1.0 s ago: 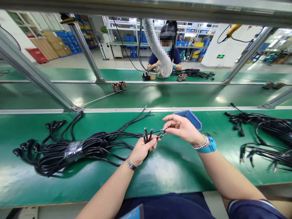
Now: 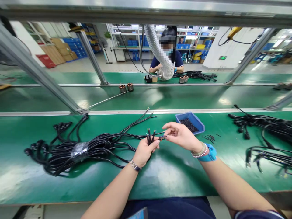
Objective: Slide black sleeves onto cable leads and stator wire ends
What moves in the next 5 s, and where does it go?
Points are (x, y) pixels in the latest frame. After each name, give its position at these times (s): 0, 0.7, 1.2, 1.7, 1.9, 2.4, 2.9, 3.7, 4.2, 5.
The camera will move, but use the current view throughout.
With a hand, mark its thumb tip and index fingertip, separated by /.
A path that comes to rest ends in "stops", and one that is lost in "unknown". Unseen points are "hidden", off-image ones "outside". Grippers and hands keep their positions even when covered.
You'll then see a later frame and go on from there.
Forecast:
bundle of black power cables: (84, 151) (83, 154) (83, 156) (82, 152) (83, 151) (83, 150) (83, 150) (85, 150) (129, 139) (89, 149)

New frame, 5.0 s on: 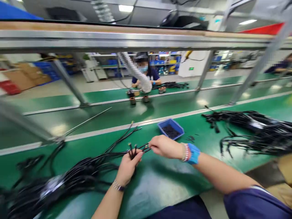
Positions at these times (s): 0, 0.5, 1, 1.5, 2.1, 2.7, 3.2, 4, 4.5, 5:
bundle of black power cables: (59, 184) (47, 195) (43, 199) (46, 192) (47, 191) (47, 191) (46, 193) (75, 178) (46, 207) (57, 190)
left hand: (144, 153)/(143, 154) (143, 156)/(144, 158) (136, 154)/(140, 156) (136, 149)/(140, 154) (136, 150)/(140, 154) (137, 149)/(138, 154) (137, 150)/(138, 154) (153, 157)/(148, 148) (39, 210)/(34, 195) (124, 164)/(125, 164)
right hand: (152, 148)/(150, 150) (146, 152)/(144, 155) unknown

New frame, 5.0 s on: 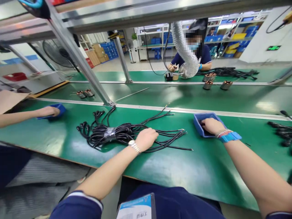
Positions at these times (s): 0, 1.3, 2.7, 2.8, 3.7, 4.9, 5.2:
bundle of black power cables: (114, 134) (116, 131) stops
left hand: (156, 137)/(156, 138) (177, 134)/(178, 134) (178, 132)/(174, 133) (178, 132)/(174, 133) (178, 133)/(174, 131) (171, 128)/(172, 132) (173, 131)/(173, 135)
right hand: (203, 126)/(201, 126) (194, 126)/(193, 127) (186, 123)/(184, 124) (185, 123)/(183, 124) (205, 123)/(202, 124) (181, 120)/(180, 120) (175, 129)/(176, 129)

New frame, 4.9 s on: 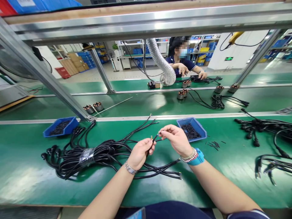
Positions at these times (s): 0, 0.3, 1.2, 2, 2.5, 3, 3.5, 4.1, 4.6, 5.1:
left hand: (154, 141)/(155, 145) (156, 144)/(157, 148) (158, 144)/(159, 146) (161, 144)/(162, 145) (161, 147)/(164, 148) (159, 145)/(160, 145) stops
right hand: (162, 133)/(162, 132) (158, 142)/(159, 142) (183, 128)/(180, 129) (186, 128)/(186, 131) (161, 140)/(161, 142) (164, 136)/(165, 135) stops

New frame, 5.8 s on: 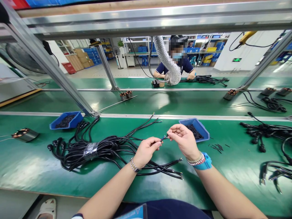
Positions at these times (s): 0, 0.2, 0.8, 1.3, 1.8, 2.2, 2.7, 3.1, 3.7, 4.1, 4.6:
left hand: (161, 142)/(163, 144) (161, 142)/(163, 144) (158, 140)/(159, 144) (159, 143)/(160, 147) (167, 152)/(169, 151) (164, 141)/(165, 142) (166, 143)/(168, 143) (163, 143)/(165, 144) (161, 139)/(163, 134) (160, 138)/(161, 137) (161, 140)/(162, 139)
right hand: (169, 133)/(171, 130) (168, 135)/(170, 131) (169, 133)/(171, 129) (163, 143)/(162, 136) (189, 128)/(188, 130) (186, 130)/(186, 131) (185, 132)/(187, 132) (191, 128)/(190, 129) (163, 136)/(159, 138) (166, 131)/(165, 130) (166, 131)/(166, 129)

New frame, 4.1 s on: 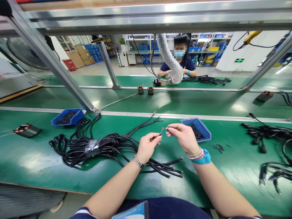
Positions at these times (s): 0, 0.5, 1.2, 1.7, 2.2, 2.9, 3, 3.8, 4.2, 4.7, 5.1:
bundle of black power cables: (96, 147) (97, 147) (97, 147) (95, 149) (94, 149) (94, 149) (96, 150) (103, 148) stops
left hand: (162, 137)/(162, 136) (163, 138)/(164, 138) (161, 138)/(163, 138) (160, 138)/(163, 140) (160, 141)/(160, 140) (161, 143)/(164, 145) (163, 146)/(165, 142) (29, 139)/(26, 141) (30, 139)/(21, 134) (40, 133)/(29, 131) outside
right hand: (168, 130)/(167, 128) (169, 129)/(168, 128) (168, 132)/(167, 128) (165, 133)/(165, 128) (169, 133)/(169, 132) (162, 146)/(163, 137) (172, 139)/(173, 133) unknown

